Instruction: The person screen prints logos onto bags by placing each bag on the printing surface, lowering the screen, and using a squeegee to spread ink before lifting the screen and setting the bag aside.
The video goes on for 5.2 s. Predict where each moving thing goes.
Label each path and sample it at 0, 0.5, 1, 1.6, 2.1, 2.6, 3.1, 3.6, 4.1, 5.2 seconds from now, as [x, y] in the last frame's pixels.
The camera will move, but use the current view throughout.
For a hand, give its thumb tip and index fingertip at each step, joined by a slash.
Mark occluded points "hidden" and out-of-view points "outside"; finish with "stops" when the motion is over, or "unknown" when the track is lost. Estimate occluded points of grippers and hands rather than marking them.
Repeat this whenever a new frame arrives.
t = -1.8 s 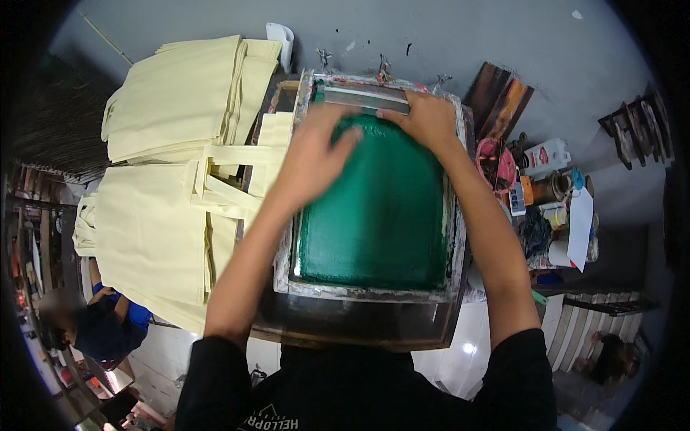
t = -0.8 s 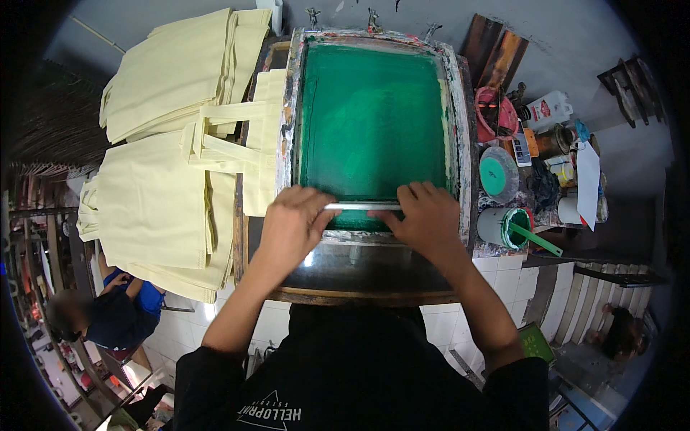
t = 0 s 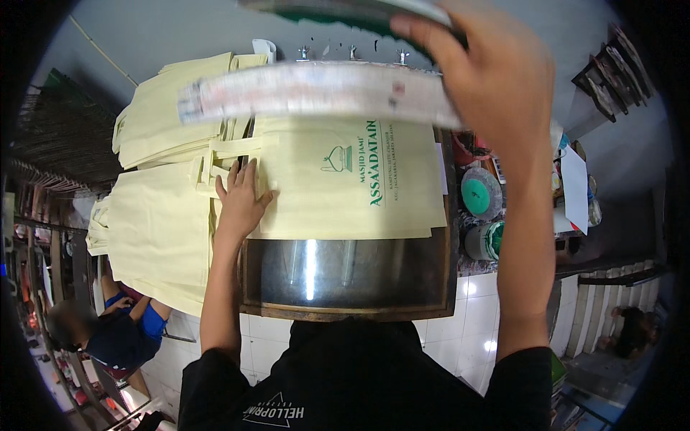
metal squeegee: [361, 11] hidden hidden hidden hidden hidden outside [354, 210] [347, 194] [351, 122]
green printing screen frame: [340, 88] [376, 30] [367, 28] [371, 30] [372, 32] [373, 35] [375, 49] [361, 165] stops
cream tote bag: [347, 176] [305, 168] [172, 244] [172, 244] [172, 244] hidden hidden hidden hidden hidden
cream tote bag: hidden [422, 171] [353, 169] [358, 167] [357, 171] [351, 176] [264, 172] stops
left hand: [279, 192]/[254, 164] [192, 177]/[181, 171] [365, 151]/[367, 132] [384, 137]/[389, 130] [431, 154]/[417, 121] [434, 155]/[418, 121] [432, 126]/[414, 100] [345, 265]/[349, 273] [341, 270]/[346, 276] [326, 123]/[324, 116]
right hand: [418, 43]/[437, 40] outside outside outside unknown

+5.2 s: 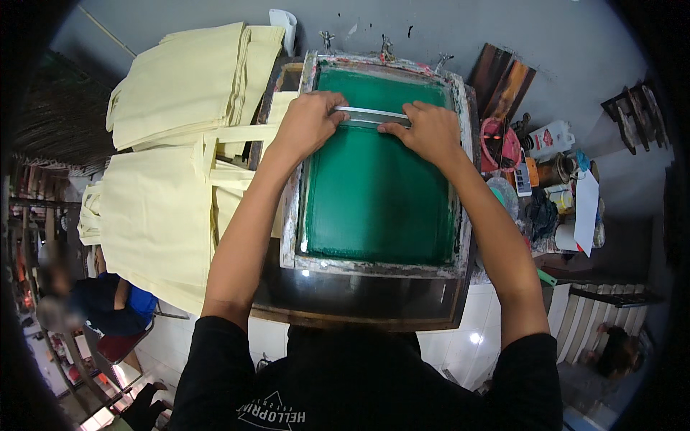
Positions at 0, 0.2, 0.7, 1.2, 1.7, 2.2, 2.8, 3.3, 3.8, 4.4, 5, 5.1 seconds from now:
metal squeegee: [373, 116] [366, 147] [362, 248] [395, 158] hidden hidden hidden hidden hidden hidden [432, 67] [389, 187]
green printing screen frame: [377, 167] [377, 167] [377, 167] [383, 126] [404, 25] [399, 16] [416, 17] [411, 14] [405, 12] [414, 19] [379, 118] [392, 142]
cream tote bag: [276, 119] [276, 119] [276, 119] [276, 119] [369, 173] [186, 237] [257, 242] [257, 242] [257, 242] hidden hidden hidden
cream tote bag: hidden hidden hidden hidden hidden [388, 190] [380, 178] [377, 174] [366, 174] [358, 172] [269, 169] [269, 169]
left hand: [345, 115]/[343, 106] [339, 145]/[336, 136] [332, 266]/[333, 236] [299, 216]/[222, 155] [271, 174]/[255, 170] [223, 150]/[205, 130] [410, 124]/[417, 112] [435, 122]/[439, 103] [452, 163]/[440, 121] [456, 162]/[437, 117] [408, 208]/[413, 174] [367, 264]/[378, 258]
right hand: [380, 130]/[410, 119] [379, 159]/[409, 148] [382, 256]/[403, 247] [481, 196]/[497, 183] unknown

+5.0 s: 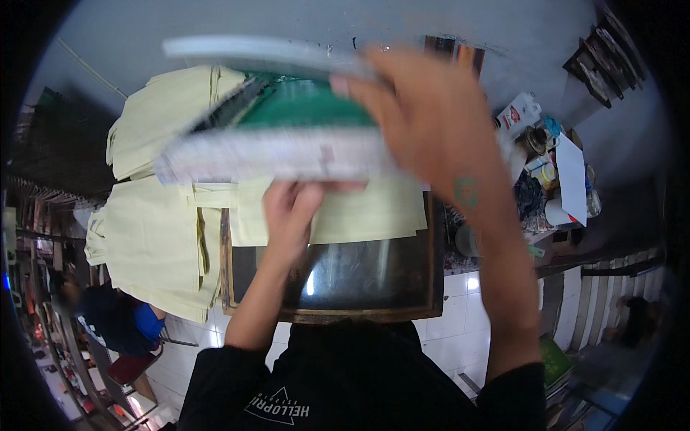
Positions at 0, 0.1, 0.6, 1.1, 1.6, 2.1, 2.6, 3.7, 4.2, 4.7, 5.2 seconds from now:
metal squeegee: [296, 58] [305, 163] [321, 233] [323, 130] [326, 90] [326, 130] [328, 235] hidden hidden hidden hidden
green printing screen frame: [313, 116] [332, 136] [339, 160] [341, 163] [337, 164] [337, 164] [337, 164] [319, 35] [341, 28] [329, 26] [331, 30]
cream tote bag: [334, 212] [334, 212] [334, 212] [334, 212] [334, 212] [334, 212] [334, 212] [323, 164] [169, 202] [166, 220] [166, 220]
cream tote bag: hidden hidden hidden hidden hidden hidden hidden [319, 234] [319, 234] [334, 175] [334, 174]
left hand: [333, 182]/[344, 156] [315, 244]/[329, 240] [332, 268]/[338, 274] [331, 273]/[338, 277] [316, 199]/[321, 191] [304, 132]/[301, 124] [302, 242]/[301, 229] [248, 178]/[237, 173] [223, 153]/[204, 132] [418, 153]/[395, 115] [421, 150]/[395, 113]
right hand: [360, 98]/[370, 85] [355, 183]/[363, 165] [355, 236]/[364, 230] [346, 136]/[354, 127] [335, 97]/[360, 88] [335, 137]/[365, 127] [349, 238]/[369, 228] outside outside outside outside

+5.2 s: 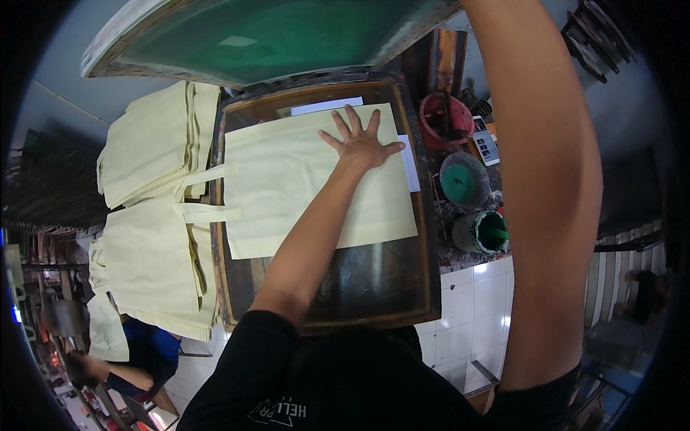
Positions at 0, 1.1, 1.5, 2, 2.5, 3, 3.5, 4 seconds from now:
metal squeegee: hidden [314, 234] [302, 187] [299, 96] [300, 134] [312, 235] [312, 252] [241, 20]
green printing screen frame: [291, 37] [320, 168] [319, 171] [319, 174] [319, 174] [319, 174] [315, 171] [275, 65]
cream tote bag: [319, 181] [230, 195] [230, 195] [230, 195] [230, 195] [230, 195] [230, 195] [319, 174]
left hand: [405, 147]/[374, 112] [324, 277]/[332, 287] [324, 287]/[330, 287] [313, 270]/[326, 261] [277, 140]/[274, 132] [286, 243]/[283, 233] [281, 282]/[222, 252] [250, 208]/[225, 188]
right hand: outside [342, 236]/[355, 229] [325, 192]/[340, 180] [313, 97]/[332, 81] [311, 139]/[339, 124] [328, 239]/[355, 228] [352, 253]/[356, 244] outside

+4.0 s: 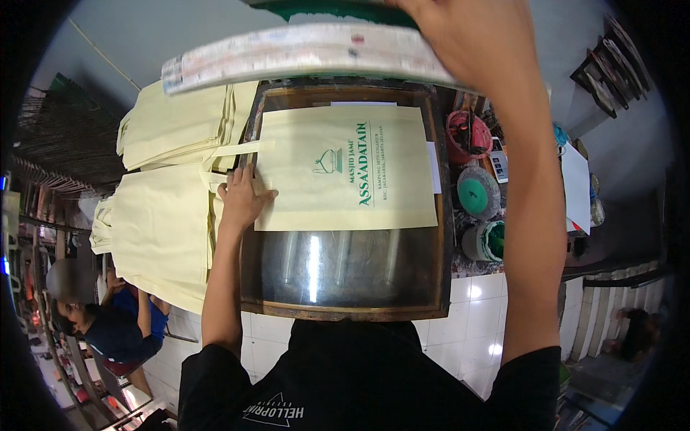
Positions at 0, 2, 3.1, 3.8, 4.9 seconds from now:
metal squeegee: [340, 8] hidden hidden hidden [336, 99]
green printing screen frame: [334, 56] [376, 23] [345, 31] [347, 34] [348, 167]
small bunch of cream tote bags: [157, 224] [204, 220] [334, 183] [336, 180] [252, 177]
left hand: [273, 191]/[251, 168] [223, 154]/[211, 158] [422, 159]/[411, 127] [426, 155]/[402, 121] [326, 271]/[339, 265]
right hand: outside/[415, 3] outside outside outside [358, 110]/[366, 102]

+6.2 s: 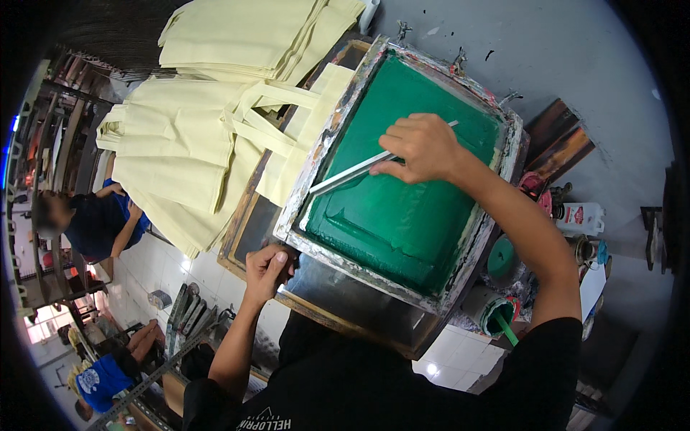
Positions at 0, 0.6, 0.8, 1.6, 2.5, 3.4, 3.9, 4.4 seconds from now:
metal squeegee: [372, 164] [419, 198] [440, 121] [454, 127] [459, 158] [435, 81] [432, 107] [400, 186]
green printing screen frame: [399, 178] [405, 169] [405, 168] [417, 172] [419, 169] [410, 173] stops
left hand: [282, 249]/[293, 260] [281, 251]/[291, 261] [280, 249]/[291, 258] [297, 248]/[301, 262] [291, 247]/[301, 260] [409, 81]/[408, 67] [410, 91]/[406, 80] [367, 172]/[366, 158]
right hand: [375, 173]/[399, 152] [441, 200]/[442, 193] [465, 132]/[471, 126] [457, 144]/[479, 157] [464, 159]/[463, 157] [451, 100]/[463, 99] [452, 122]/[477, 136] [418, 204]/[447, 214]

